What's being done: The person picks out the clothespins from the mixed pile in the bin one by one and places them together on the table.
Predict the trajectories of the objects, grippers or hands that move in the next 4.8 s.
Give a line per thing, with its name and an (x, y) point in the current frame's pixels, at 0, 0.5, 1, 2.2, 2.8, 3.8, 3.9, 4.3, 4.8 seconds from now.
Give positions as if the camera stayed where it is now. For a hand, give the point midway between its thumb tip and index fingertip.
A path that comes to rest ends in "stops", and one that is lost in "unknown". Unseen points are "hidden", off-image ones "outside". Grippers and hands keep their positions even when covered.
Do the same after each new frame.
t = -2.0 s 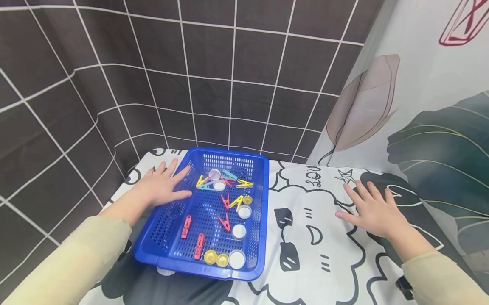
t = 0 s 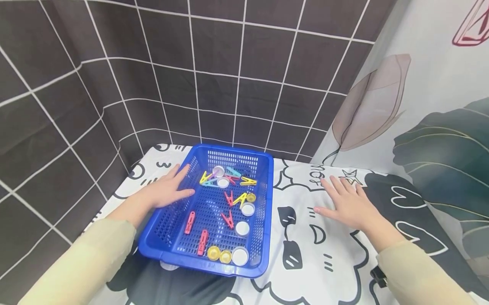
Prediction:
right hand: (323, 194) (305, 191) (288, 189) (273, 189) (255, 190) (242, 200) (241, 201) (238, 206) (238, 207)

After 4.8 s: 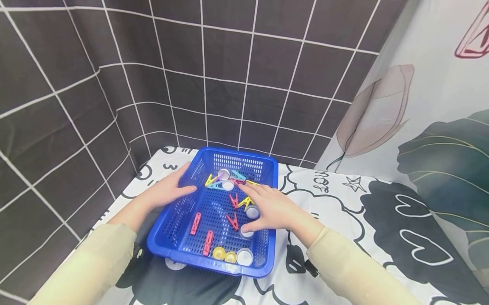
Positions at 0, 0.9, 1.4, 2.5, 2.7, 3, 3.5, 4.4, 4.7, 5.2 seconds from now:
right hand: (243, 208) (241, 209) (240, 211) (237, 212) (239, 210) (239, 212) (232, 217) (222, 210) (216, 206) (209, 204)

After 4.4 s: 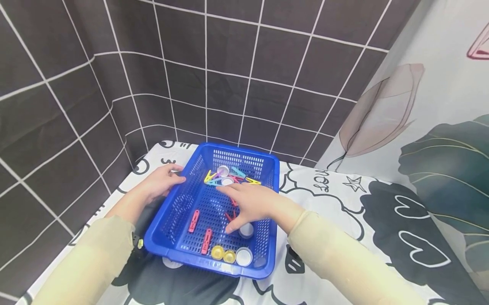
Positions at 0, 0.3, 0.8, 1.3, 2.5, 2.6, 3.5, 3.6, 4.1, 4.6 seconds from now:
right hand: (222, 209) (217, 206) (209, 203) (202, 200) (196, 210) (195, 210) (197, 220) stops

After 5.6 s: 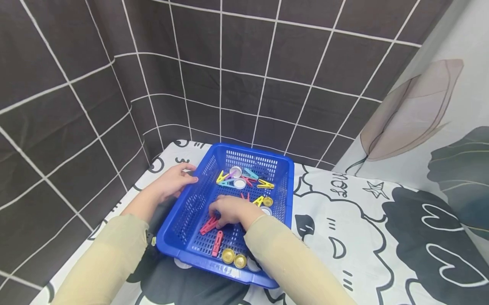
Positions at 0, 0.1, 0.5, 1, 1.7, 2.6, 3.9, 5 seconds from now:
red clothespin: (209, 225) (210, 224) (209, 225) (210, 218) (223, 206) (247, 191) (306, 173) (318, 193)
right hand: (215, 224) (216, 225) (216, 225) (218, 219) (231, 206) (256, 192) (317, 177) (327, 198)

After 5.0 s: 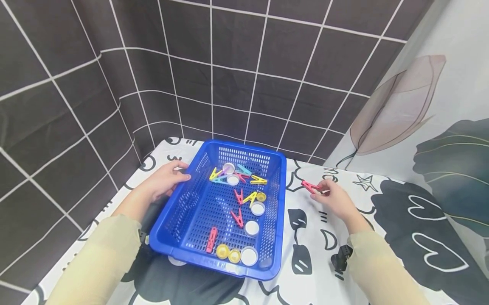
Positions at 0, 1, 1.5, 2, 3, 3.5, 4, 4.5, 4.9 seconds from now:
red clothespin: (310, 187) (313, 193) stops
right hand: (319, 192) (320, 199) (317, 203) (315, 203) (313, 203) (313, 203) (312, 203) (313, 202) (317, 196)

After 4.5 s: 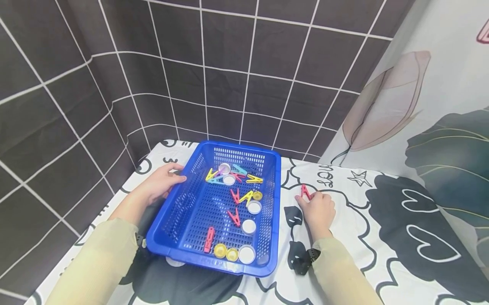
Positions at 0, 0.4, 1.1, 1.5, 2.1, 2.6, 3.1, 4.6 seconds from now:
right hand: (308, 199) (312, 193) (311, 166) (288, 157) (250, 165) (235, 167) (219, 173) (206, 223)

